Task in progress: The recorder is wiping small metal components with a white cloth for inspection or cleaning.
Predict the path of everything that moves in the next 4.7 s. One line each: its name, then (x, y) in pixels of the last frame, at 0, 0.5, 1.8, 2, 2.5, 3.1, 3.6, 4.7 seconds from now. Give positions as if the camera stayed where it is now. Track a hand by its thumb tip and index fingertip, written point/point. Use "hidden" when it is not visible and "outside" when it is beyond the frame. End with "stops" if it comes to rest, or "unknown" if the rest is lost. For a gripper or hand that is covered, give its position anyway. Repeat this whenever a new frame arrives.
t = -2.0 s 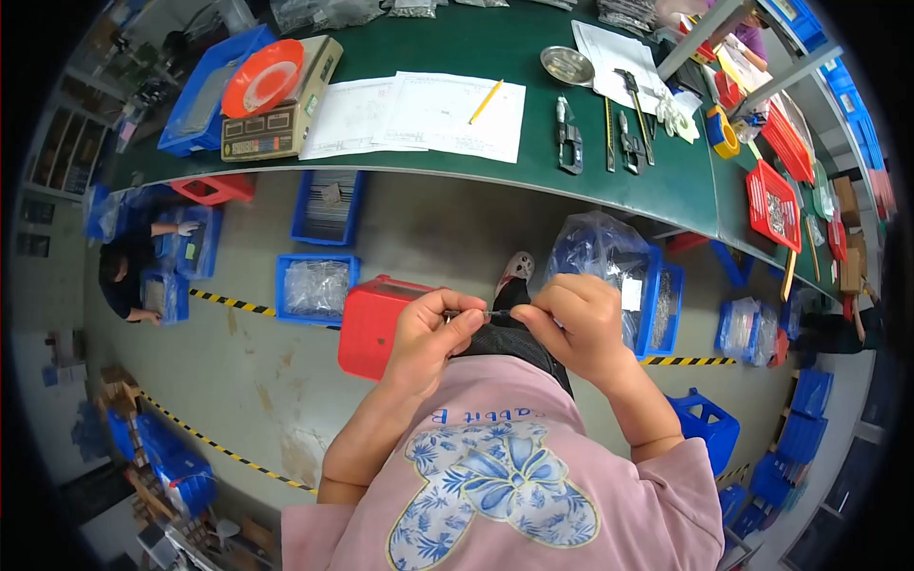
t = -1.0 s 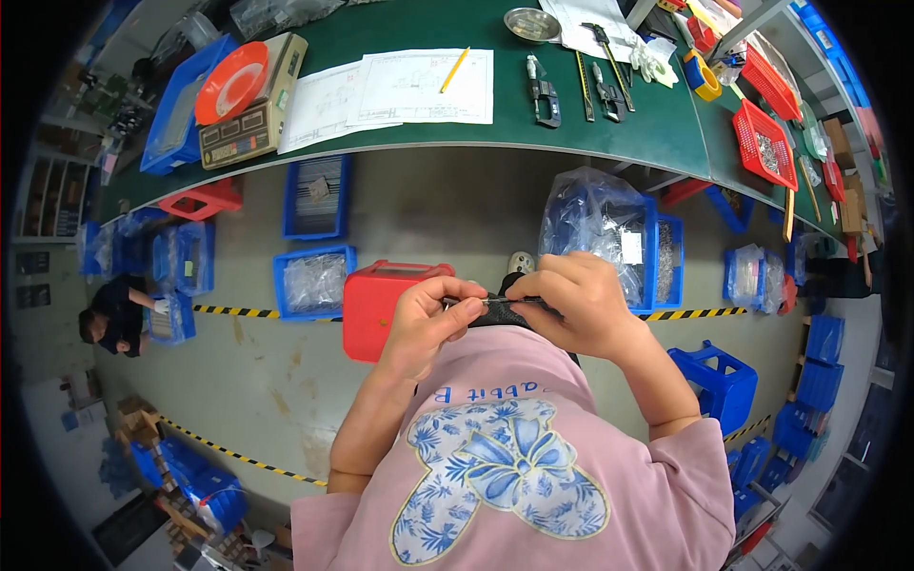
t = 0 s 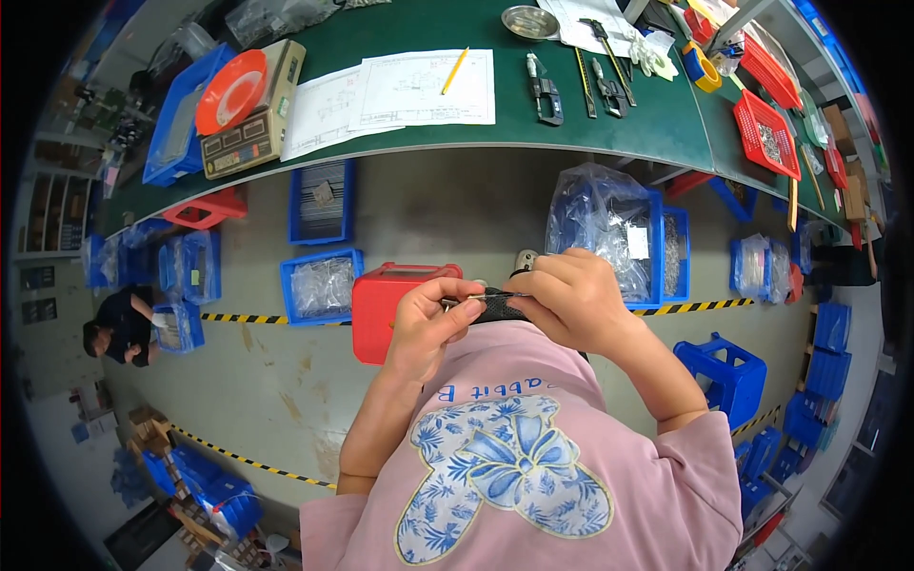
thin dark metal gauge pin: (507, 294) (497, 291) (490, 309) (491, 309) (493, 305) (492, 302) (499, 297) (476, 321)
left hand: (472, 302)/(477, 288) (476, 295)/(486, 297) (466, 296)/(476, 316) (467, 296)/(476, 320) (470, 294)/(477, 320) (478, 300)/(481, 316) (482, 298)/(479, 305) (466, 322)/(462, 334)
right hand: (517, 306)/(526, 291) (513, 297)/(528, 292) (508, 310)/(512, 302) (507, 313)/(520, 303) (512, 307)/(530, 298) (507, 311)/(510, 302) (502, 293)/(505, 304) (491, 331)/(496, 322)

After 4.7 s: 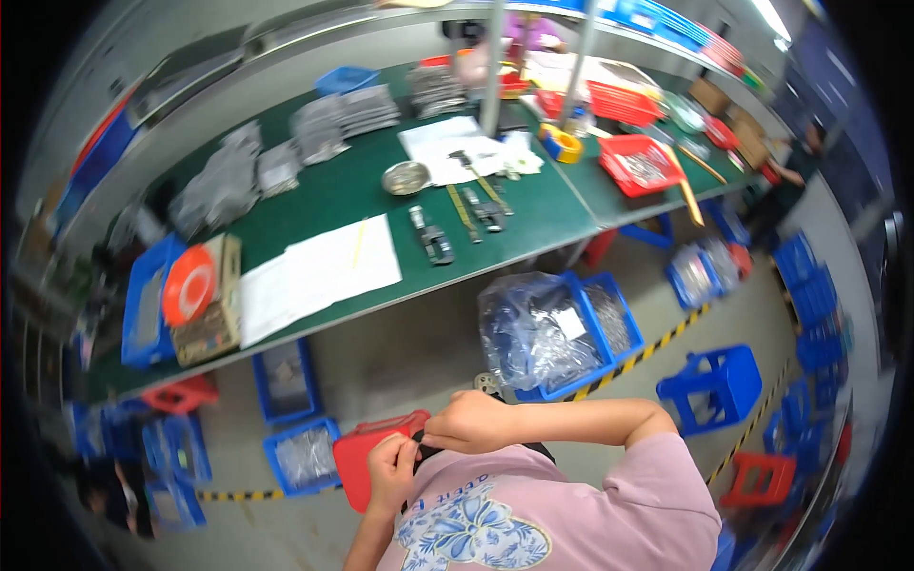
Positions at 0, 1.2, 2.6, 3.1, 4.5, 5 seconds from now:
thin dark metal gauge pin: (421, 441) (632, 513) (640, 553) (606, 549) (596, 517) (558, 476)
small silver metal part: hidden (608, 506) (629, 555) (602, 546) (585, 509) (549, 470)
left hand: (415, 445)/(416, 456) (603, 495)/(593, 515) (629, 549)/(617, 564) (623, 504)/(622, 524) (609, 463)/(606, 486) (586, 421)/(576, 442)
right hand: (435, 445)/(440, 438) (640, 514)/(650, 512) (646, 553)/(655, 549) (612, 551)/(618, 551) (594, 518)/(604, 514) (557, 474)/(551, 479)

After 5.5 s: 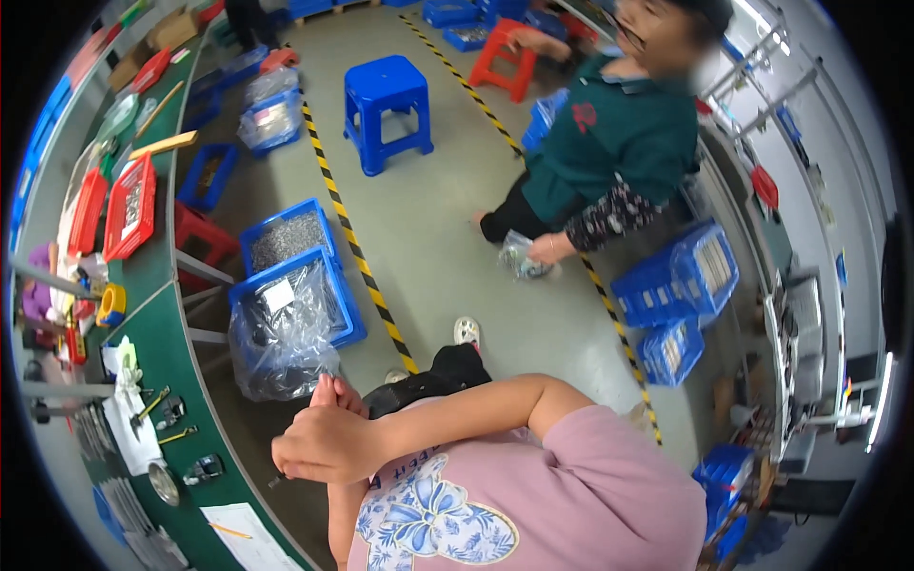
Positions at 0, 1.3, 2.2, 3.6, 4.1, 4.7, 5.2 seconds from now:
thin dark metal gauge pin: hidden (388, 359) (505, 332) (531, 328) (518, 347) (522, 361) (516, 360)
small silver metal part: hidden (384, 368) (492, 342) hidden (511, 356) (504, 358) (499, 360)
left hand: (310, 385)/(325, 395) (247, 432)/(257, 441) (476, 343)/(492, 365) (522, 336)/(532, 347) (504, 357)/(519, 375) (511, 365)/(515, 383) (504, 363)/(506, 381)
right hand: (290, 464)/(292, 457) (393, 355)/(386, 353) (518, 326)/(524, 315) (540, 324)/(538, 318) (527, 340)/(526, 334) (526, 356)/(529, 359) (521, 355)/(518, 360)

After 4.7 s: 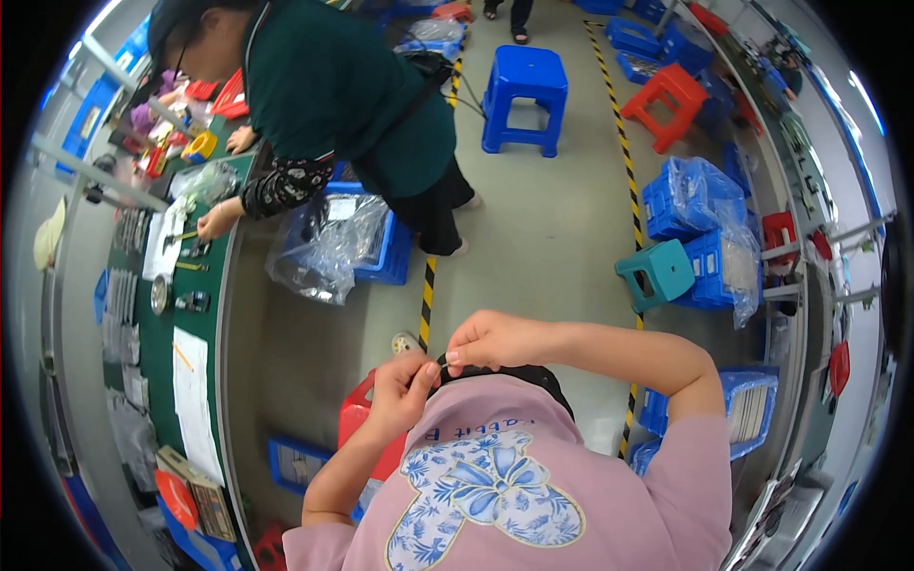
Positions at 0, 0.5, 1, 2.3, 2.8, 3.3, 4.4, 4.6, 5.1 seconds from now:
thin dark metal gauge pin: (446, 365) (440, 360) (446, 358) (488, 351) (476, 355) (489, 353) (277, 359) (259, 376) (220, 355)
small silver metal part: (429, 351) (429, 351) (437, 351) hidden (469, 356) hidden hidden (258, 383) (218, 360)
left hand: (432, 362)/(431, 381) (429, 356)/(425, 375) (434, 355)/(427, 373) (479, 345)/(473, 371) (463, 351)/(461, 381) (474, 349)/(476, 374) (270, 364)/(282, 384) (252, 381)/(268, 398) (217, 360)/(227, 375)
right hand: (450, 364)/(455, 369) (444, 358)/(445, 363) (450, 357)/(458, 366) (494, 351)/(506, 357) (488, 358)/(498, 356) (493, 355)/(513, 352) (283, 353)/(283, 348) (260, 370)/(268, 364) (216, 350)/(232, 347)

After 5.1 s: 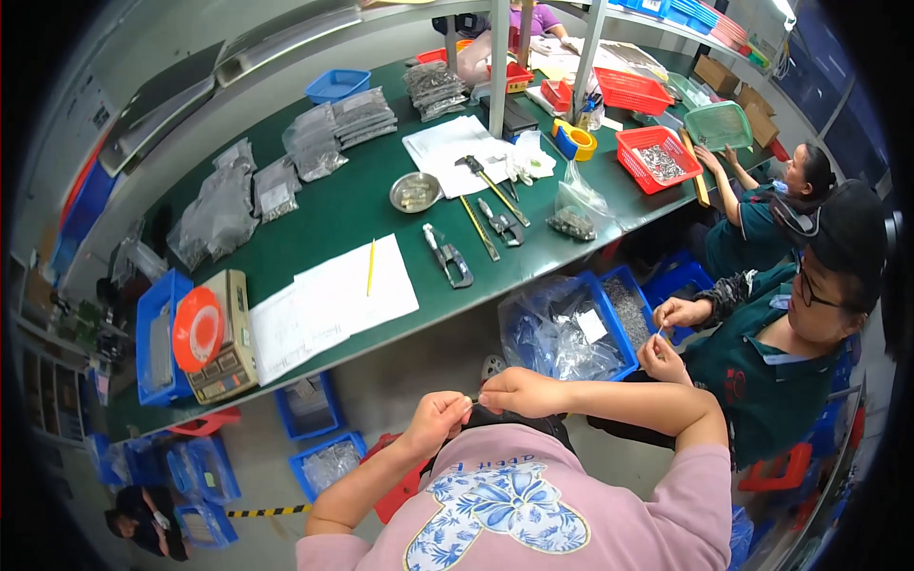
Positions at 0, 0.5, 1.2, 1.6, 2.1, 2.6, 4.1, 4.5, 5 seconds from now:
white cloth glove: (530, 160) (530, 160) (530, 160) (523, 162) (476, 147) (389, 246) (432, 304) (455, 368) (599, 448)
thin dark metal gauge pin: (477, 401) (479, 318) (471, 296) (462, 291) (449, 284) (437, 278) hidden hidden hidden
small silver metal part: (470, 401) (470, 323) hidden hidden hidden hidden hidden hidden hidden
left hand: (469, 399)/(463, 422) (465, 318)/(461, 338) (440, 288)/(452, 303) (396, 359)/(401, 356) (409, 308)/(423, 308) (418, 260)/(426, 265) (445, 314)/(450, 330) (480, 362)/(481, 379) (585, 430)/(577, 441)
right hand: (484, 399)/(495, 408) (488, 317)/(504, 336) (485, 281)/(481, 297) (521, 189)/(533, 189) (506, 166)/(512, 161) (438, 283)/(448, 288) (447, 335)/(457, 341) (473, 385)/(487, 392) (584, 454)/(583, 455)

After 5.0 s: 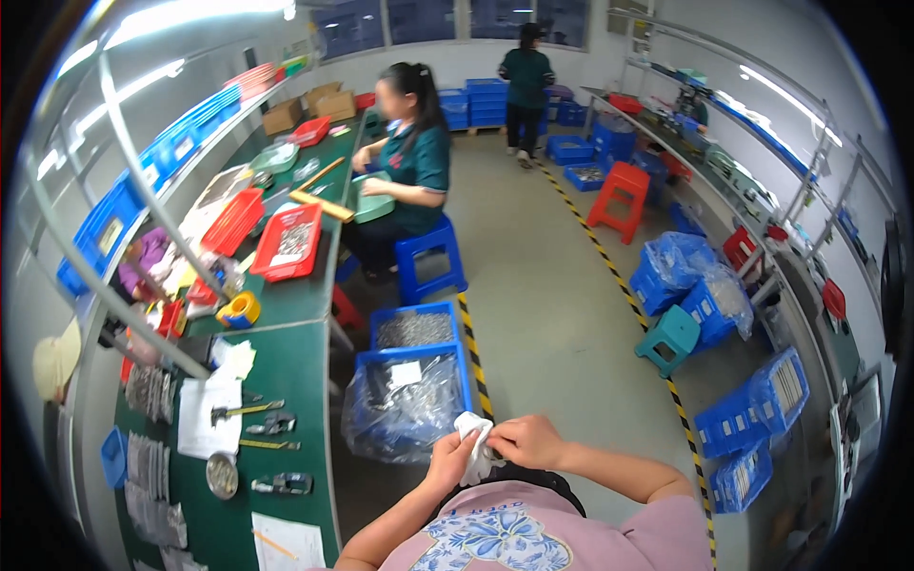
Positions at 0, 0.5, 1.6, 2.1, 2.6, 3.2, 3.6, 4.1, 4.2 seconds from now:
white cloth glove: (476, 443) (521, 419) (514, 380) (506, 381) (504, 382) (497, 383) (497, 392) stops
left hand: (474, 433)/(484, 441) (501, 410)/(510, 415) (489, 409)/(507, 413) (472, 400)/(494, 399) (477, 403)/(496, 408) (472, 405)/(489, 406) stops
right hand: (491, 445)/(496, 443) (523, 416)/(526, 414) (513, 415)/(511, 403) (522, 415)/(520, 394) (516, 409)/(517, 403) (510, 413)/(517, 405) (516, 412)/(518, 405) (513, 419)/(522, 414) (512, 420)/(521, 415)

